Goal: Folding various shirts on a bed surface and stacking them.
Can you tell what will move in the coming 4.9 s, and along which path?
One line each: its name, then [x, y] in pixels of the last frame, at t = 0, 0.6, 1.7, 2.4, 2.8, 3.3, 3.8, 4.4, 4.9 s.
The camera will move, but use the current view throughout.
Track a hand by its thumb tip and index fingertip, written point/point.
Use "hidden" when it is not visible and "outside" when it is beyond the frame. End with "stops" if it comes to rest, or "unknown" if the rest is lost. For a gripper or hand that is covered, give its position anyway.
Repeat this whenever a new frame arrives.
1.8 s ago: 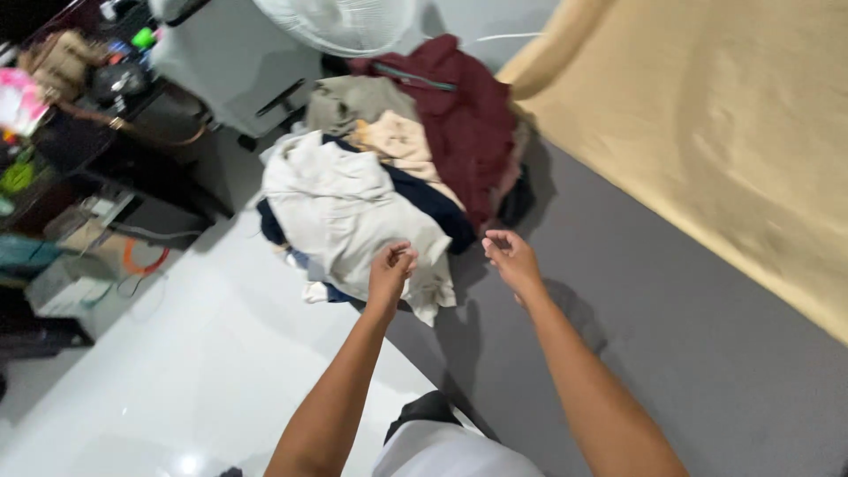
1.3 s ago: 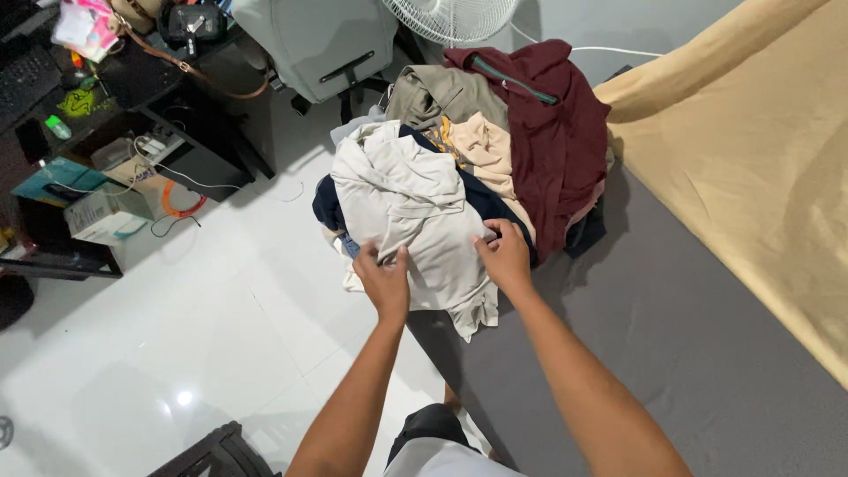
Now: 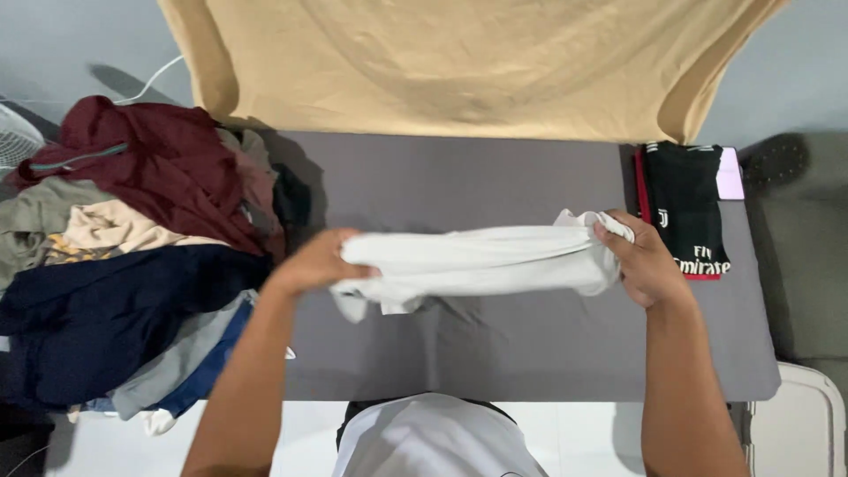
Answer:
white T-shirt: [480, 261] [443, 226] [359, 257] [358, 222] [437, 249] [464, 274] [461, 253] [459, 167] [451, 218]
left hand: [375, 273]/[375, 255] [421, 298]/[408, 266] [379, 258]/[369, 237] [324, 174]/[308, 174] [433, 210]/[429, 208] [399, 261]/[398, 220] [330, 184]/[336, 187] [300, 211]/[292, 180] [351, 305]/[326, 274]
right hand: [596, 226]/[587, 221] [543, 278]/[553, 254] [413, 242]/[408, 230] [437, 198]/[434, 194] [454, 196]/[451, 207] [508, 306]/[517, 292] [568, 240]/[572, 227] [612, 287]/[613, 270] [541, 331]/[535, 315]

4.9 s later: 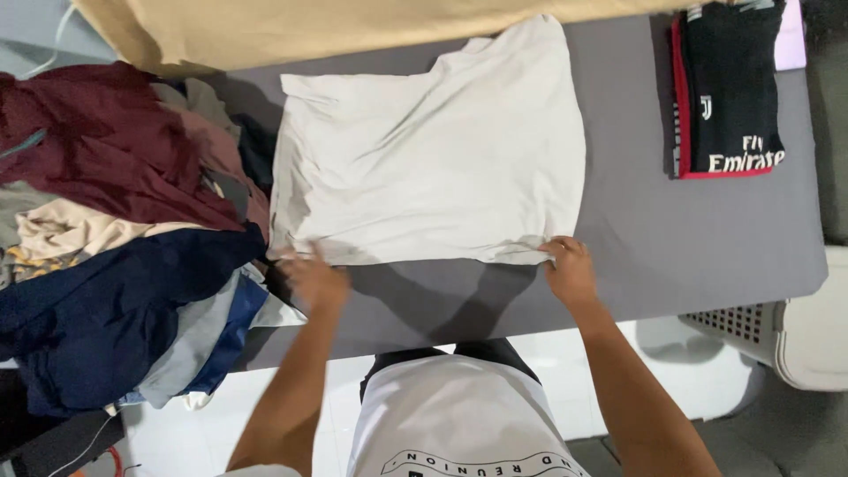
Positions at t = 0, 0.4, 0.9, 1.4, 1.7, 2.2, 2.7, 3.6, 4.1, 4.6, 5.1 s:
white T-shirt: [431, 166] [427, 166] [431, 171] [430, 171] [433, 178] [442, 166] [429, 176] [405, 196] [425, 203] [416, 210] [417, 214]
left hand: [342, 266]/[307, 239] [503, 282]/[510, 250] [499, 273]/[507, 265] [493, 271]/[488, 270] [492, 281]/[492, 276] [447, 269]/[446, 259] [304, 249]/[304, 261] [286, 259]/[273, 255] [294, 126]/[262, 120] [257, 126]/[247, 128] [459, 87]/[454, 76]
right hand: [550, 265]/[542, 250] [549, 274]/[550, 264] [555, 242]/[565, 245] [542, 204]/[548, 209] [558, 203]/[564, 200] [493, 251]/[502, 233] [484, 276]/[475, 264] [449, 250]/[451, 240] [407, 184]/[416, 143] [415, 193]/[423, 146] [544, 127]/[567, 111]

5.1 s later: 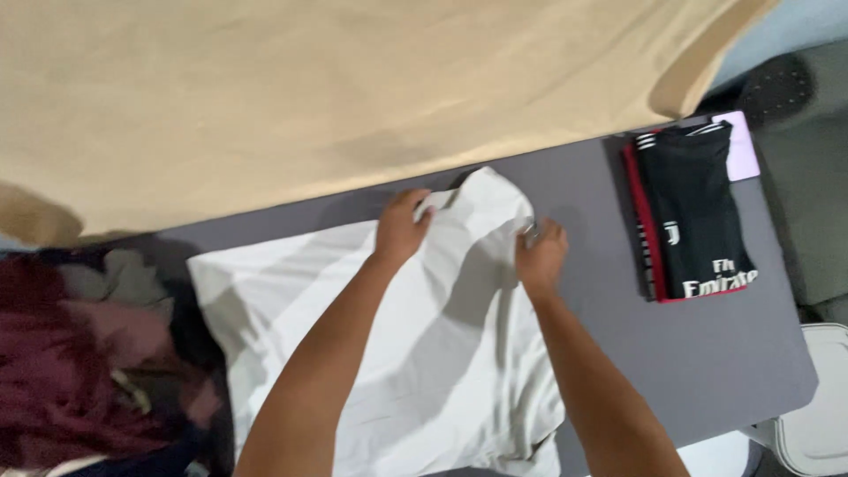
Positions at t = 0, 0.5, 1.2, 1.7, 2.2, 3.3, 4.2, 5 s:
white T-shirt: [398, 344] [429, 337] [427, 339] [418, 343] [404, 331] [419, 298] [409, 319] [430, 289]
left hand: [430, 206]/[424, 194] [512, 188]/[509, 179] [481, 154]/[488, 137] [421, 320]/[414, 296] [376, 409]/[368, 379] [296, 410]/[274, 435] [272, 444]/[255, 434] [428, 323]/[421, 312]
right hand: [523, 234]/[545, 219] [520, 230]/[522, 231] [551, 262]/[561, 265] [549, 296]/[580, 281] [568, 347]/[576, 355] [560, 440]/[556, 428] [595, 390]/[585, 376] [590, 332]/[593, 326]

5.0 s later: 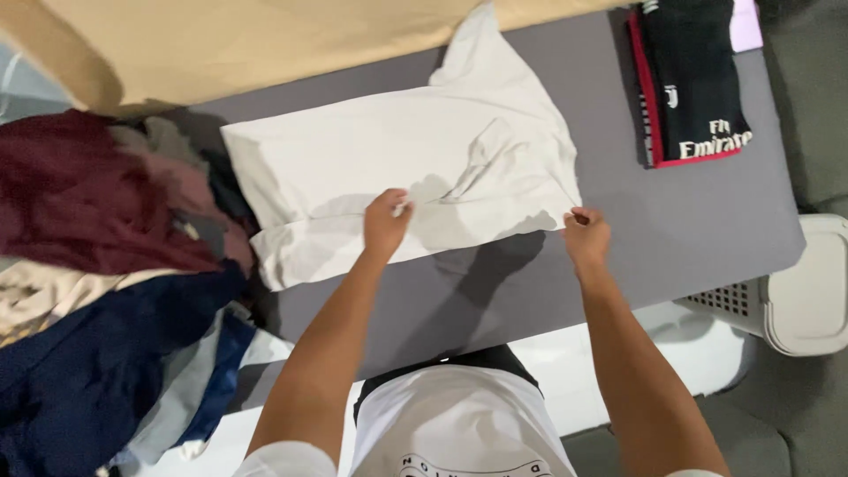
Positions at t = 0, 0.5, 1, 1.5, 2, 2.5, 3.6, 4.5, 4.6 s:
white T-shirt: [413, 172] [400, 184] [404, 185] [402, 188] [401, 181] [394, 182] stops
left hand: [411, 204]/[405, 193] [474, 178]/[490, 167] [459, 170]/[490, 131] [316, 237]/[305, 217] [283, 265]/[280, 253] [282, 269]/[255, 247] [257, 281]/[254, 278] [309, 267]/[294, 238] [318, 263]/[298, 234]
right hand: [568, 215]/[572, 211] [554, 234]/[562, 227] [568, 225]/[575, 224] [562, 223]/[574, 209] [411, 225]/[410, 215] [417, 223]/[421, 214] [421, 222]/[422, 212] [421, 226]/[421, 212] [424, 230]/[425, 211]

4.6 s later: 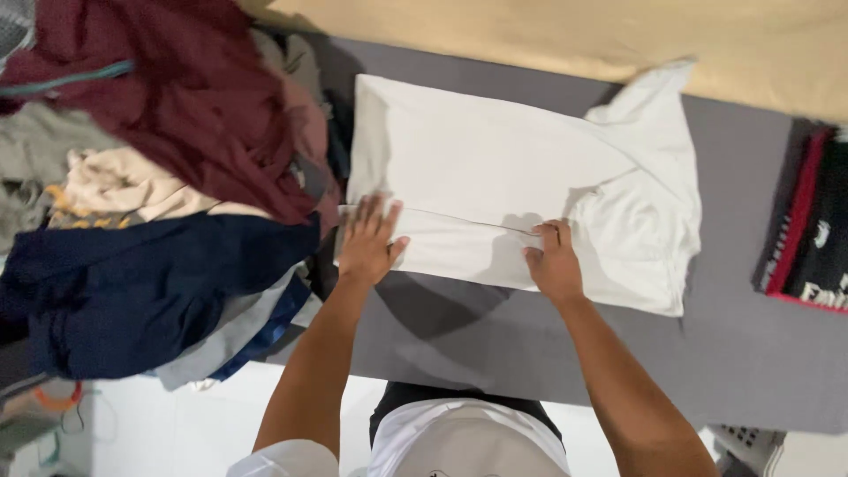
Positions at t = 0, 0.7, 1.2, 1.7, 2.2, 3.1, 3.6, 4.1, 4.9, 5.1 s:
white T-shirt: [517, 192] [531, 196] [530, 203] [543, 209] [533, 201] [553, 219] [524, 246] stops
left hand: [408, 237]/[400, 200] [521, 251]/[501, 214] [582, 206]/[567, 200] [579, 222]/[573, 215] [532, 198]/[531, 194] [499, 137]/[495, 133] [472, 272]/[463, 255] [588, 268]/[603, 255] [547, 274]/[536, 235] [531, 278]/[521, 241]
right hand: [526, 251]/[536, 232] [655, 307]/[690, 297] [635, 204]/[658, 181] [661, 234]/[667, 231] [670, 242]/[677, 236] [748, 175]/[747, 176] [672, 294]/[670, 293] [656, 287]/[652, 267] [639, 271]/[692, 267] [639, 275]/[657, 273]

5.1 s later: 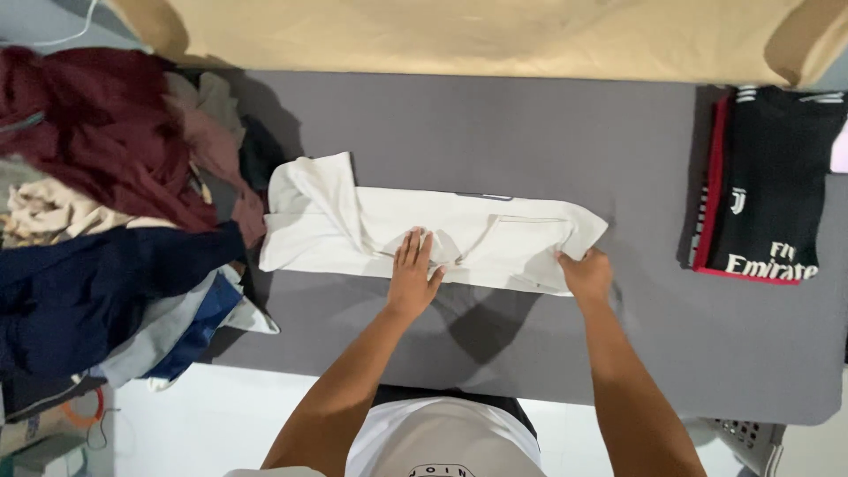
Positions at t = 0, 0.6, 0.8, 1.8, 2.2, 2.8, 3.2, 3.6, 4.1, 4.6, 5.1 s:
white T-shirt: [435, 238] [445, 234] [442, 231] [424, 222] [441, 220] [457, 222] [445, 220] [438, 224] [440, 226] [434, 228] [523, 226]
left hand: [443, 268]/[428, 234] [350, 243]/[335, 228] [310, 230]/[320, 224] [314, 208]/[290, 194] [312, 195]/[311, 197] [319, 194]/[322, 206] [306, 190]/[303, 190] [284, 238]/[281, 232] [313, 228]/[302, 227] [305, 232]/[291, 184] [527, 242]/[520, 170]
right hand: [558, 254]/[579, 251] [564, 233]/[602, 218] [410, 217]/[422, 192] [342, 267]/[342, 236] [343, 272]/[346, 242] [345, 276]/[341, 244] [320, 263]/[317, 248] [312, 257]/[304, 252] [322, 270]/[312, 257] [411, 255]/[412, 245] [544, 231]/[515, 220]

